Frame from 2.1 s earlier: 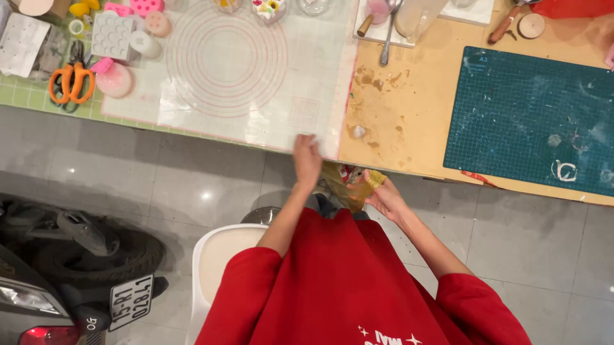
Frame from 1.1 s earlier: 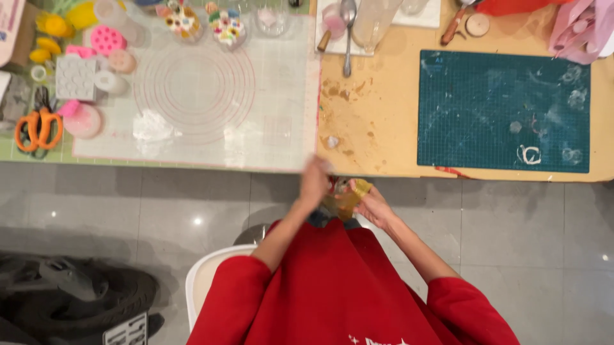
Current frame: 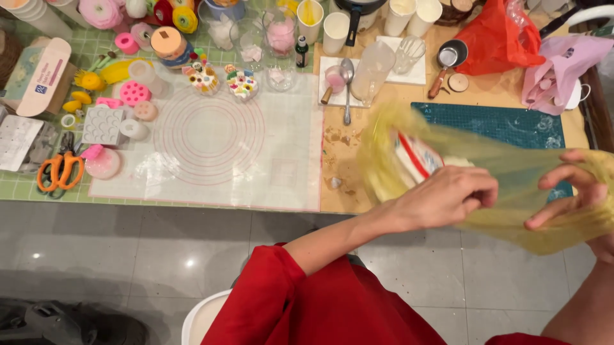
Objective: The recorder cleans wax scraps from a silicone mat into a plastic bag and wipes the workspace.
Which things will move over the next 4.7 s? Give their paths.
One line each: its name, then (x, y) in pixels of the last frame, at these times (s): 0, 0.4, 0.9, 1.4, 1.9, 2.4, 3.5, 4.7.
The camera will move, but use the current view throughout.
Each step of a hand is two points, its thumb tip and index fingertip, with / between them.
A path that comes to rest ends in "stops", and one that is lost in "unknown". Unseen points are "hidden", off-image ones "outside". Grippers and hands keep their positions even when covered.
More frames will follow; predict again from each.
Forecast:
yellow plastic bag: (470, 182) (393, 137) stops
white paper towel roll: hidden hidden hidden hidden outside outside (160, 168) outside
left hand: (472, 202)/(482, 199) (403, 146)/(411, 140) (418, 141)/(419, 126) (165, 125)/(188, 143) outside outside (163, 174)/(170, 169) outside
right hand: (598, 187)/(564, 164) (461, 144)/(461, 120) (511, 127)/(519, 133) (317, 166)/(314, 154) (172, 175)/(179, 168) (155, 185)/(163, 177) (209, 178)/(206, 154) outside

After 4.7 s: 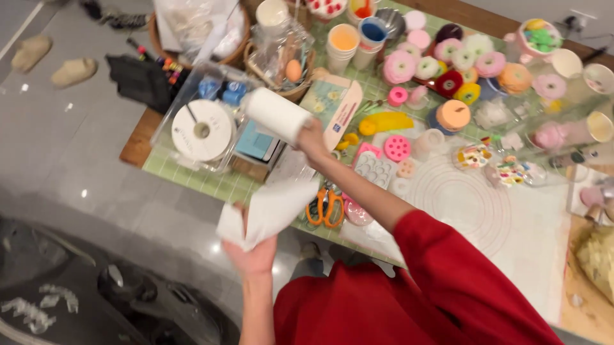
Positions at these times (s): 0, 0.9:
white paper towel sheet: (264, 211) (449, 256)
left hand: (228, 218)/(238, 209) (439, 242)/(453, 229)
right hand: (295, 128)/(291, 122) (475, 248)/(446, 232)

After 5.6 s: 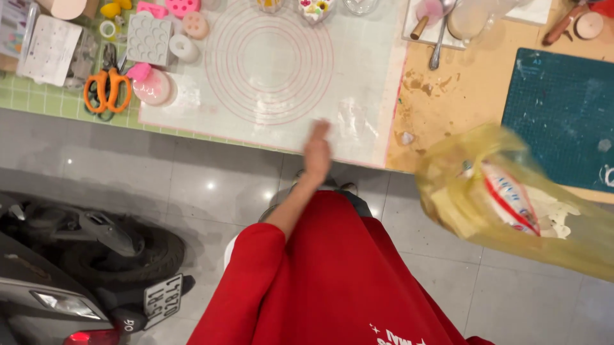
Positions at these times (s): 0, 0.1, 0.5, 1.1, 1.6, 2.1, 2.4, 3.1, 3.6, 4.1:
yellow plastic bag: hidden hidden (375, 214) (335, 192) (323, 193) (315, 192) stops
white paper towel sheet: (324, 128) (361, 156) (257, 125) (307, 149) (173, 125) (284, 150) (193, 100) (226, 64) (232, 65) (322, 142)
left hand: (319, 144)/(326, 125) (344, 160)/(359, 144) (258, 135)/(259, 116) (306, 159)/(310, 145) (177, 135)/(167, 124) (274, 157)/(274, 140) (202, 109)/(190, 95) (227, 79)/(230, 66) (226, 68)/(225, 64) (317, 139)/(323, 128)

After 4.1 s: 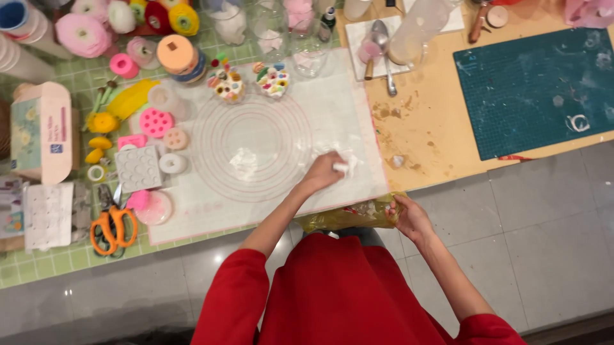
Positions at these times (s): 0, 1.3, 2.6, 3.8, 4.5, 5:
yellow plastic bag: (351, 215) (382, 203) (394, 202) (396, 202) (407, 200) (406, 198)
white paper towel sheet: (341, 167) (311, 84) (323, 100) (364, 128) (395, 176) (379, 158)
left hand: (335, 166)/(337, 154) (311, 93)/(313, 80) (320, 108)/(322, 101) (362, 133)/(363, 127) (387, 176)/(392, 170) (378, 168)/(378, 157)
right hand: (398, 195)/(396, 198) (409, 192)/(405, 192) (416, 189)/(412, 189) (418, 190)/(416, 190) (422, 187)/(421, 189) (431, 186)/(429, 187)

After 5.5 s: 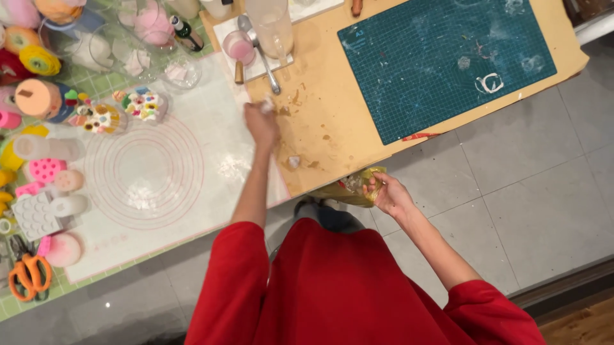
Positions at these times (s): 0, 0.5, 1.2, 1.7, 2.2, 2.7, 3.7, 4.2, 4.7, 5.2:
yellow plastic bag: (352, 188) (367, 183) (370, 182) (389, 189) (358, 215) (377, 209) (470, 127) (485, 130) (481, 132) (486, 128)
white paper towel sheet: (266, 107) (317, 91) (339, 102) (376, 188) (359, 218) (319, 148) (422, 39) (484, 117) (486, 103) (484, 100)
left hand: (271, 112)/(269, 104) (319, 102)/(322, 94) (336, 106)/(337, 99) (377, 192)/(379, 186) (352, 219)/(351, 211) (313, 155)/(311, 145) (416, 47)/(422, 39) (469, 117)/(480, 109) (471, 109)/(481, 99) (477, 115)/(481, 106)
right hand: (376, 172)/(375, 175) (395, 171)/(393, 173) (396, 165)/(395, 167) (394, 172)/(391, 179) (379, 210)/(378, 216) (444, 186)/(440, 190) (510, 113)/(507, 115) stops

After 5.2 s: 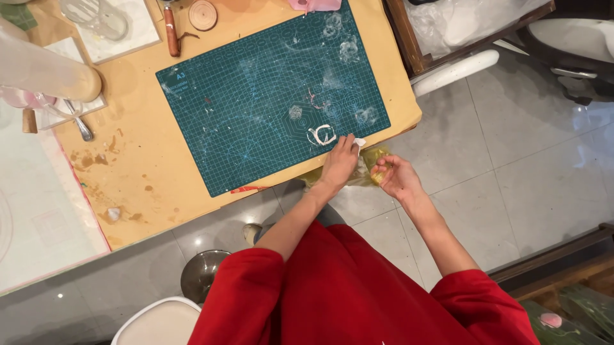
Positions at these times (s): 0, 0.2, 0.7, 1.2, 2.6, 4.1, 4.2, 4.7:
yellow plastic bag: (363, 170) (362, 171) (361, 173) (355, 168) (210, 260) (83, 100) stops
white paper towel sheet: (358, 143) (359, 142) (360, 145) (335, 172) (239, 246) (91, 105) (90, 109) (84, 100)
clear ribbed glass jar: (96, 16) (96, 16) (96, 16) (96, 16) (96, 16) (96, 16) (96, 16) outside
left hand: (351, 158)/(355, 149) (353, 157)/(354, 150) (354, 159)/(355, 153) (334, 179)/(339, 171) (241, 250)/(242, 239) (77, 109)/(71, 104) (74, 109)/(70, 105) (70, 97)/(70, 99)
right hand: (386, 158)/(385, 158) (383, 158)/(383, 159) (379, 157)/(377, 158) (379, 157)/(379, 159) (229, 244)/(212, 229) outside outside outside

